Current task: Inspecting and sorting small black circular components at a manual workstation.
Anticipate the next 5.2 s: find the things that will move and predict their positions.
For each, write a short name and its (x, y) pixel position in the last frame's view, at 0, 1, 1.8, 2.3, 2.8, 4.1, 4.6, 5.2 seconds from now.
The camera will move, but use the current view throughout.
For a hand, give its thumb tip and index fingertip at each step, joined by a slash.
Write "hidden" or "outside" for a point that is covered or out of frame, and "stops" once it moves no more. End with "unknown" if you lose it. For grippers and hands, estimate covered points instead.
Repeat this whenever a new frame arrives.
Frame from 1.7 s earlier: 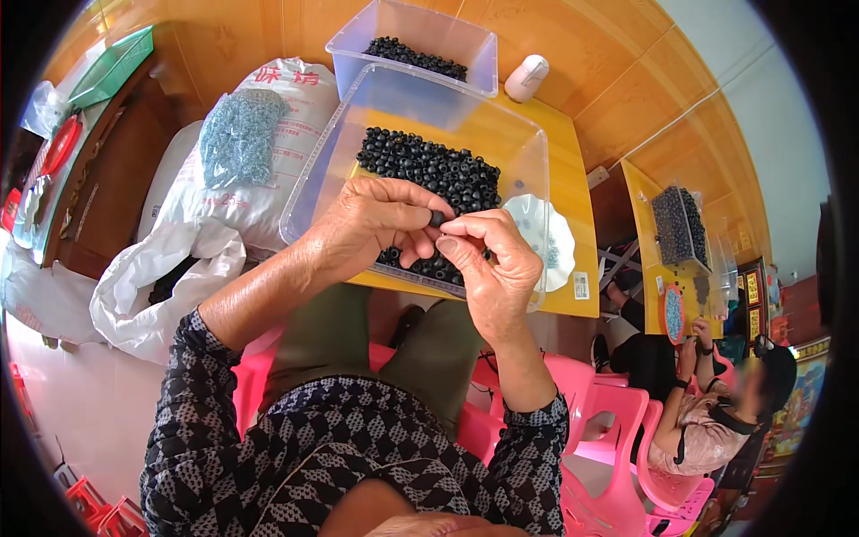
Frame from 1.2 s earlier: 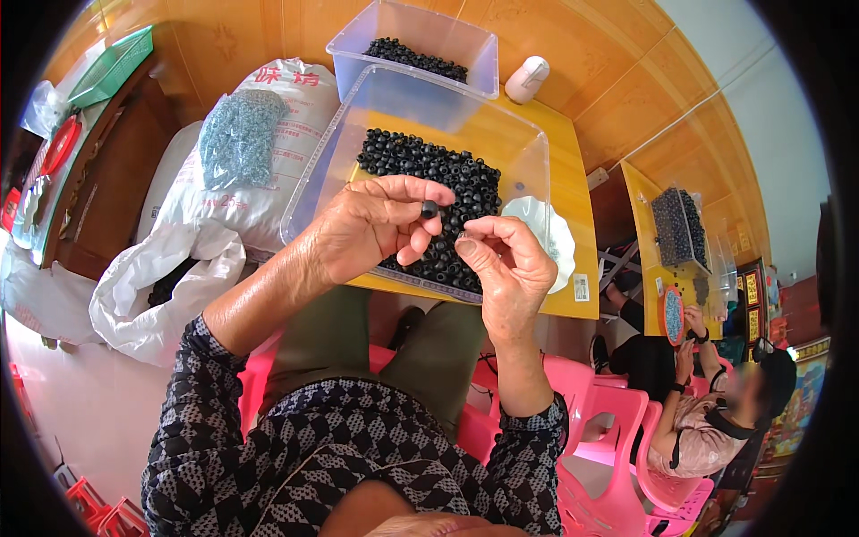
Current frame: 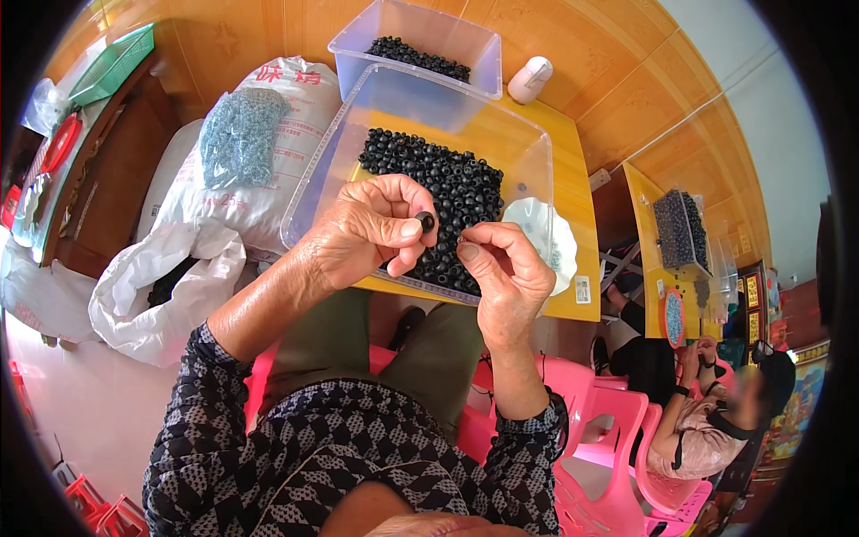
black round cord-lock shell: (424, 222) (441, 237) (380, 143) (374, 155) (349, 145) (418, 190) (421, 192) (424, 197)
left hand: (421, 221)/(422, 216) (439, 235)/(440, 229) (373, 136)/(390, 154) (366, 144)/(379, 151) (339, 142)/(354, 144) (409, 180)/(417, 187) (413, 184)/(423, 190) (416, 188)/(426, 194)
right hand: (462, 247)/(472, 236) (447, 247)/(458, 237) (410, 170)/(413, 181) (348, 204)/(343, 189) (366, 197)/(362, 200) (460, 204)/(456, 194) (461, 201)/(455, 192) (467, 211)/(457, 195)

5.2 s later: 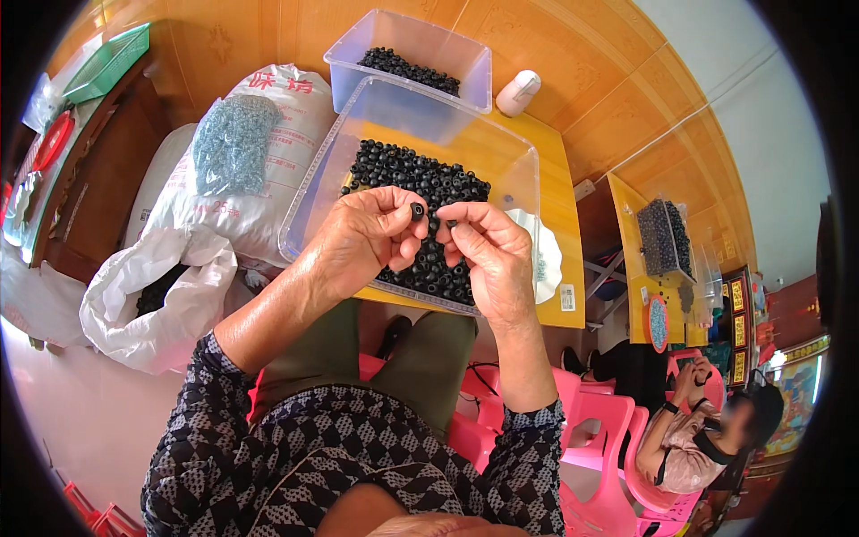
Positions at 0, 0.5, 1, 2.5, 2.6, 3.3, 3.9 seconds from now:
black round cord-lock shell: (417, 212) (422, 216) (425, 218) (430, 237) (430, 237) (427, 248) (430, 232)
small black plunger insert: (451, 224) (447, 221) (442, 218) (439, 241) (439, 241) hidden hidden
left hand: (410, 203)/(419, 209) (419, 207)/(424, 214) (420, 209)/(425, 214) (427, 238)/(430, 229) (427, 238)/(431, 229) (425, 250)/(429, 245) (426, 232)/(427, 233)
right hand: (458, 226)/(449, 210) (456, 216)/(458, 206) (448, 223)/(454, 208) (442, 244)/(453, 228) (442, 244)/(453, 228) (434, 253)/(436, 223) (446, 236)/(443, 226)

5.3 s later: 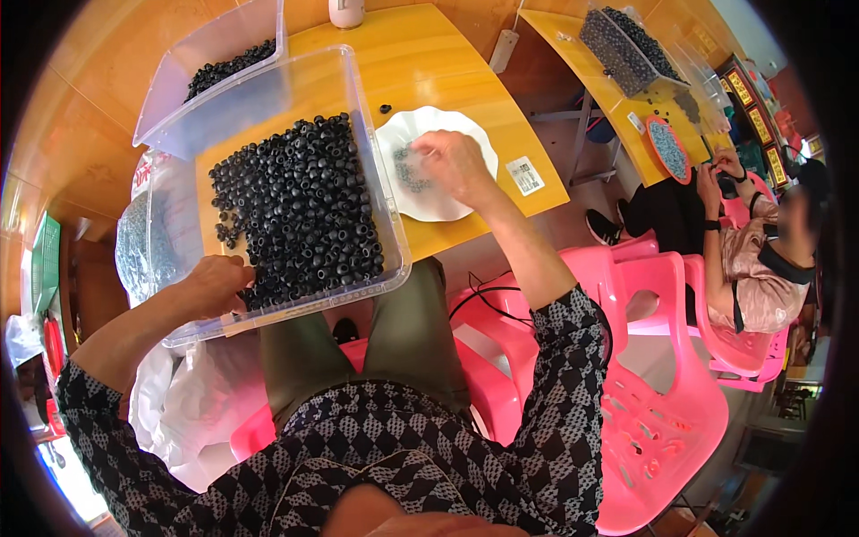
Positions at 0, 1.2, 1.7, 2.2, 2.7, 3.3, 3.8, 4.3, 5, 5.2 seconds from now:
black round cord-lock shell: hidden hidden hidden hidden (249, 242) (242, 246) (228, 246) (217, 253) (230, 252) (231, 254)
tiny metal spring: hidden hidden hidden hidden hidden hidden (256, 263) (244, 265) (227, 260) (227, 265)
left hand: (242, 310)/(244, 286) (238, 238)/(240, 232) (231, 239)/(236, 239) (252, 238)/(257, 247) (240, 238)/(254, 234) (228, 244)/(245, 229) (214, 244)/(231, 229) (207, 252)/(218, 238) (222, 252)/(231, 241) (222, 252)/(233, 247)
right hand: (426, 161)/(417, 151) (426, 170)/(422, 165) (443, 162)/(439, 159) (431, 166)/(426, 164) (442, 162)/(437, 158) (377, 203)/(379, 183) (265, 265)/(261, 248) (255, 269)/(250, 255) (238, 270)/(232, 257) (239, 272)/(229, 264)

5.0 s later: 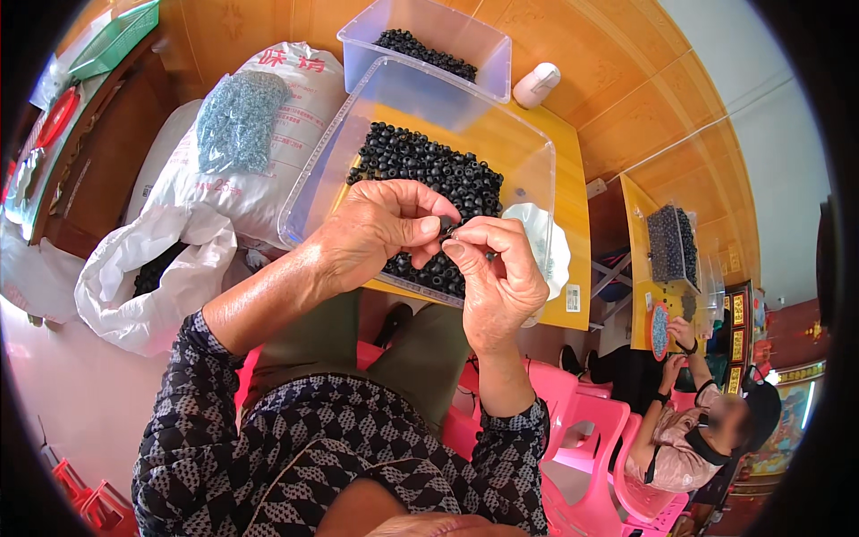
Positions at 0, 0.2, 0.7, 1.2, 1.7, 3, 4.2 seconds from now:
black round cord-lock shell: (446, 224) (445, 226) (444, 222) (405, 166) (394, 152) (408, 186) (427, 201)
small black plunger insert: hidden hidden hidden hidden hidden (441, 221) (457, 211)
left hand: (441, 219)/(450, 217) (443, 220)/(447, 222) (439, 214)/(443, 224) (398, 159)/(410, 170) (386, 146)/(396, 151) (398, 176)/(408, 180) (418, 193)/(425, 200)
right hand: (448, 243)/(467, 235) (446, 245)/(461, 237) (442, 227)/(454, 206) (420, 168)/(422, 178) (331, 205)/(324, 191) (447, 222)/(445, 213) (459, 215)/(466, 197)

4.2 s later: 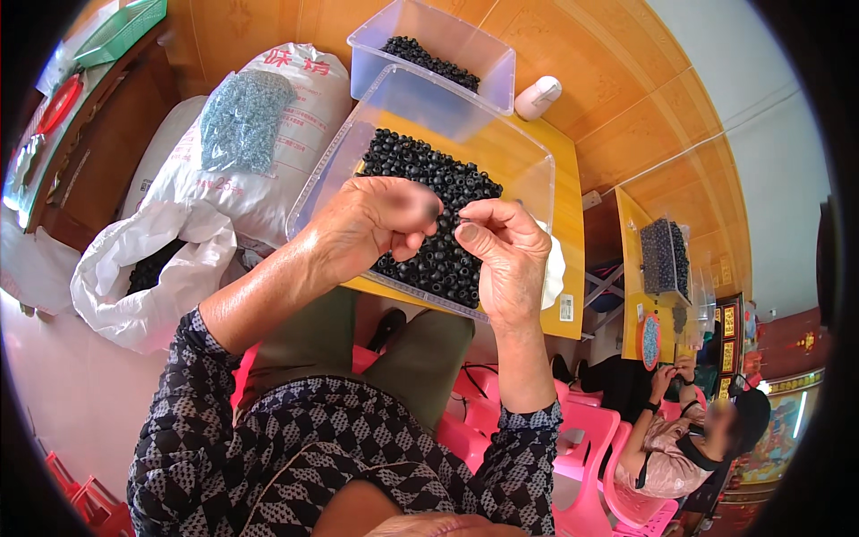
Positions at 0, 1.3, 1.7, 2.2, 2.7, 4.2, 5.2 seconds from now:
black round cord-lock shell: (434, 211) (435, 225) (434, 233) (433, 240) (436, 226) hidden hidden
small black plunger insert: (463, 222) (445, 231) (443, 237) hidden hidden hidden hidden
left hand: (426, 202)/(432, 210) (430, 225)/(434, 221) (431, 233)/(435, 228) (429, 242)/(433, 237) (434, 225)/(436, 231) (316, 249)/(330, 235) (353, 214)/(352, 214)
right hand: (465, 226)/(472, 208) (444, 238)/(456, 226) (441, 247)/(453, 228) (440, 249)/(443, 219) (443, 225)/(438, 217) (535, 254)/(525, 250) (521, 272)/(519, 267)

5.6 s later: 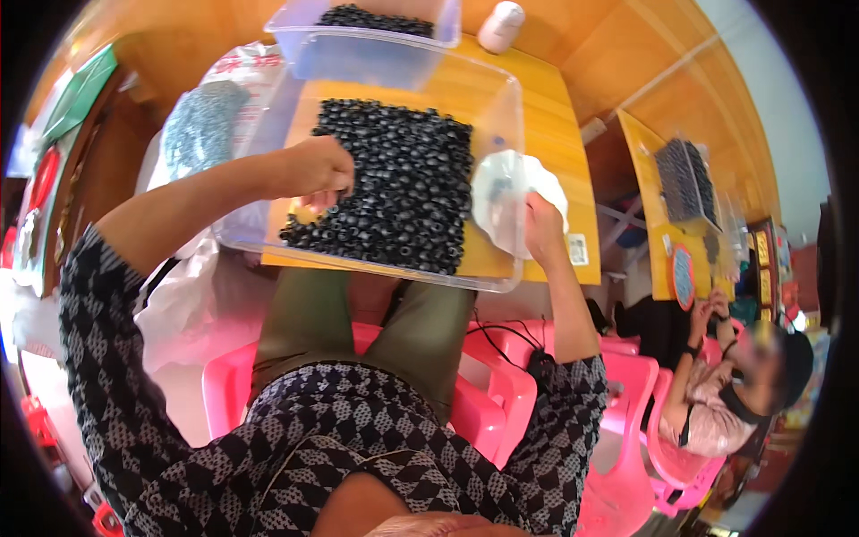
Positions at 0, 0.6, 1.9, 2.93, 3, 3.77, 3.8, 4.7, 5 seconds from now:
black round cord-lock shell: hidden (343, 185) (344, 176) (343, 173) (343, 173) (343, 169) (343, 168) (351, 169) (355, 173)
left hand: (343, 183)/(340, 198) (340, 179)/(348, 190) (345, 171)/(347, 176) (344, 166)/(345, 172) unknown
right hand: (520, 208)/(522, 211) (521, 193)/(518, 196) (519, 192)/(510, 184) (513, 214)/(510, 209) (522, 208)/(518, 200) (504, 210)/(505, 210) (506, 208)/(506, 208) (471, 187)/(477, 174) (390, 191)/(397, 176)

